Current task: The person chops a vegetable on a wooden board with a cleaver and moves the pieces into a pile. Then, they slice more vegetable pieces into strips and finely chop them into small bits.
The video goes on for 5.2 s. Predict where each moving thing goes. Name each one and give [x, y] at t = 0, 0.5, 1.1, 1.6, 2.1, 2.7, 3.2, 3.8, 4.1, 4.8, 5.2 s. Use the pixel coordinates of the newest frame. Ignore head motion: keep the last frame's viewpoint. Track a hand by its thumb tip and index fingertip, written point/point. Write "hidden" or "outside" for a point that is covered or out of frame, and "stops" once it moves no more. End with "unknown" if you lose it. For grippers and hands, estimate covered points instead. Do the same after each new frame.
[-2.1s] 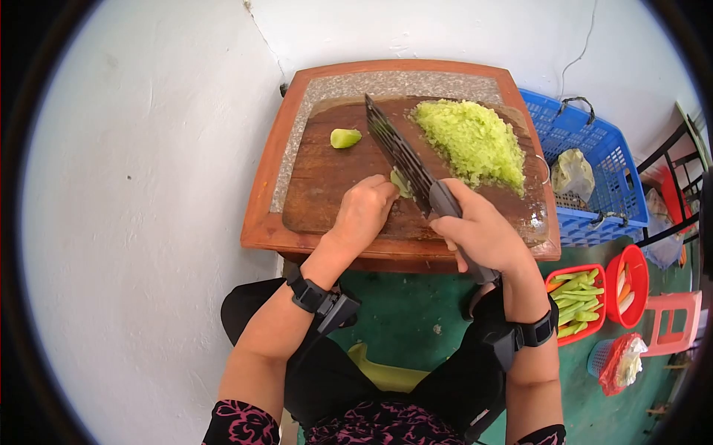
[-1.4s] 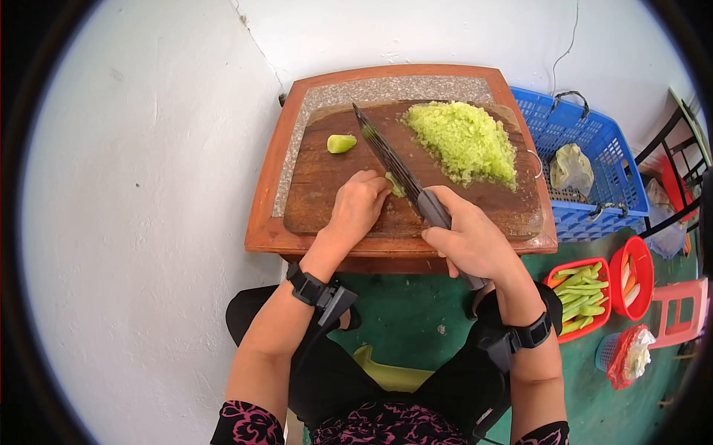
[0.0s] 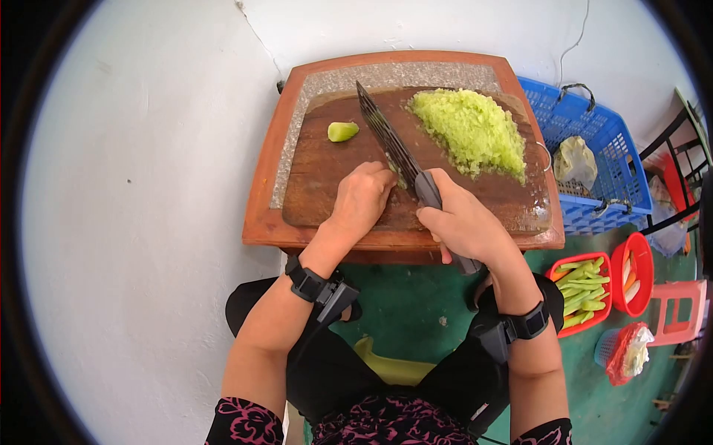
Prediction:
cleaver with black patterned blade: [396, 148] [403, 152] [397, 155] [396, 153] [422, 135] [478, 131] [475, 133] [489, 143] [505, 156] [503, 123] [499, 126]
left hand: [388, 182]/[389, 179] [387, 183]/[388, 180] [388, 184]/[390, 178] [386, 184]/[389, 179] [391, 185]/[391, 180] [354, 130]/[371, 133] [379, 114]/[412, 121] [398, 114]/[427, 119] [380, 121]/[420, 120] [417, 111]/[470, 113] [418, 111]/[455, 116]
right hand: [427, 212]/[425, 197] [439, 225]/[431, 194] [435, 230]/[430, 203] [432, 227]/[435, 210] [443, 198]/[436, 176] [488, 204]/[482, 193] [484, 181]/[481, 182] [494, 192]/[490, 190] [509, 206]/[508, 212] [559, 203]/[553, 203] [555, 202]/[548, 197]

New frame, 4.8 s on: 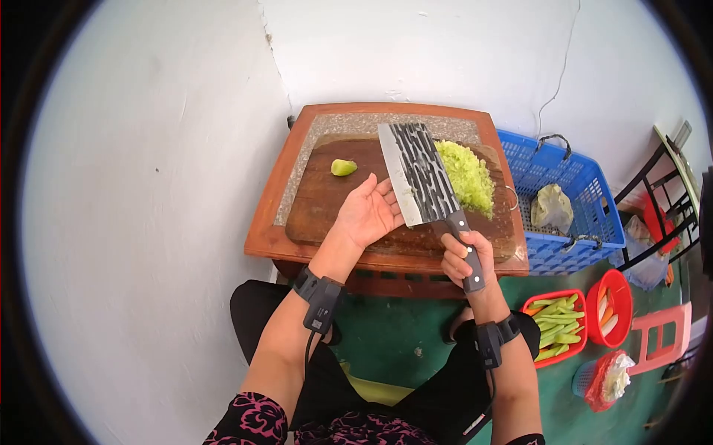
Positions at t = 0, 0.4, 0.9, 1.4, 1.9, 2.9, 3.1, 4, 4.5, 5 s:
cleaver with black patterned blade: [422, 180] [420, 182] [426, 181] [438, 178] [443, 177] [431, 182] stops
bunch of green vegetable strips: hidden hidden [369, 193] [354, 211] [354, 216] [351, 220] [357, 219] stops
left hand: [373, 173]/[405, 174] [375, 172]/[399, 175] [356, 178]/[372, 182] [357, 187]/[357, 189] [349, 196]/[353, 192] [346, 222]/[355, 216] [352, 222]/[355, 215] [355, 223]/[356, 215] [360, 221]/[362, 215] [371, 212]/[386, 209]
right hand: [464, 231]/[460, 232] [461, 231]/[456, 227] [456, 222]/[456, 237] [455, 224]/[453, 212] [458, 225]/[456, 209] [446, 227]/[443, 209] stops

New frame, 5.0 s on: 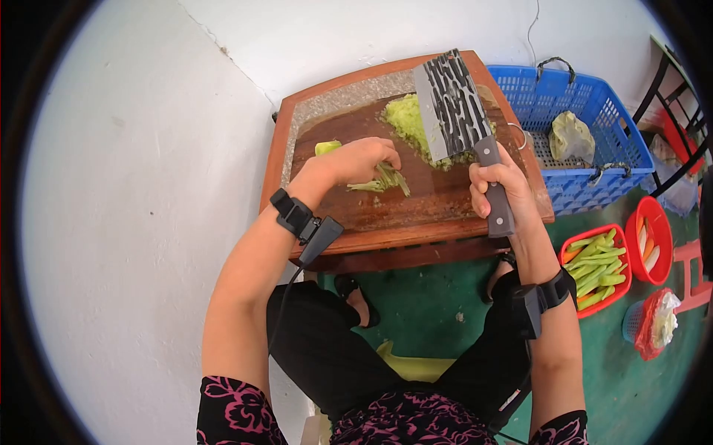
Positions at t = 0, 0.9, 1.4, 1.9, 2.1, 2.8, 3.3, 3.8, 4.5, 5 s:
cleaver with black patterned blade: [455, 112] [445, 116] [444, 116] [444, 116] [443, 117] [446, 114] [456, 113] [441, 117] [440, 122] [427, 129]
bunch of green vegetable strips: [371, 186] [371, 186] [371, 186] [369, 184] [371, 183] [382, 168] [374, 163] [367, 173] [376, 163] [372, 168]
left hand: [379, 175]/[396, 168] [375, 176]/[383, 168] [360, 175]/[362, 170] [362, 188]/[368, 171] [363, 190]/[368, 173] [387, 164]/[371, 159] [389, 183]/[381, 184] [353, 165]/[355, 162] [383, 186]/[379, 185] [356, 173]/[354, 174]
right hand: [484, 169]/[472, 145] [474, 173]/[465, 151] [472, 175]/[463, 152] [472, 176]/[464, 153] [470, 177]/[463, 155] [471, 177]/[467, 157] [478, 177]/[470, 154] [466, 182]/[462, 160] [465, 186]/[455, 162] [454, 200]/[445, 170]

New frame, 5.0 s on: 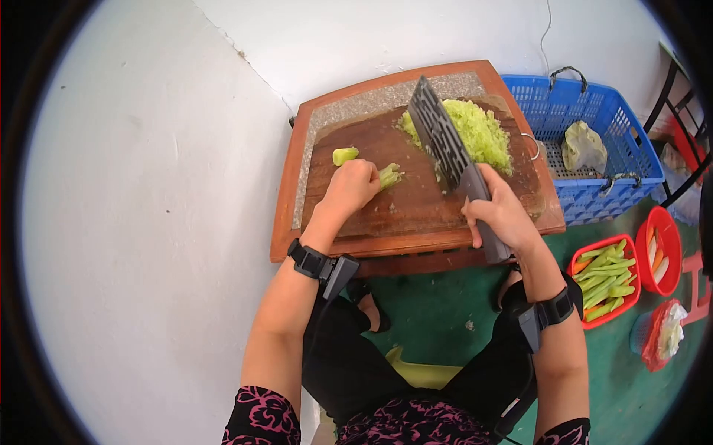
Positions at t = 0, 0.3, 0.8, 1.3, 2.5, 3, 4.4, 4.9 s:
cleaver with black patterned blade: [442, 139] [427, 149] [453, 139] [451, 142] [417, 153] [398, 159] [376, 156] [368, 154]
left hand: [372, 180]/[370, 181] [393, 174]/[390, 169] [409, 167]/[405, 165] [408, 174]/[405, 170] [373, 174]/[375, 169] [375, 187]/[370, 169] [376, 185]/[378, 175] [377, 185]/[377, 176]
right hand: [467, 208]/[459, 180] [454, 212]/[445, 182] [477, 206]/[467, 176] [476, 208]/[465, 180] [450, 224]/[442, 190] [428, 221]/[431, 203] [398, 194]/[414, 184] [391, 195]/[408, 182]

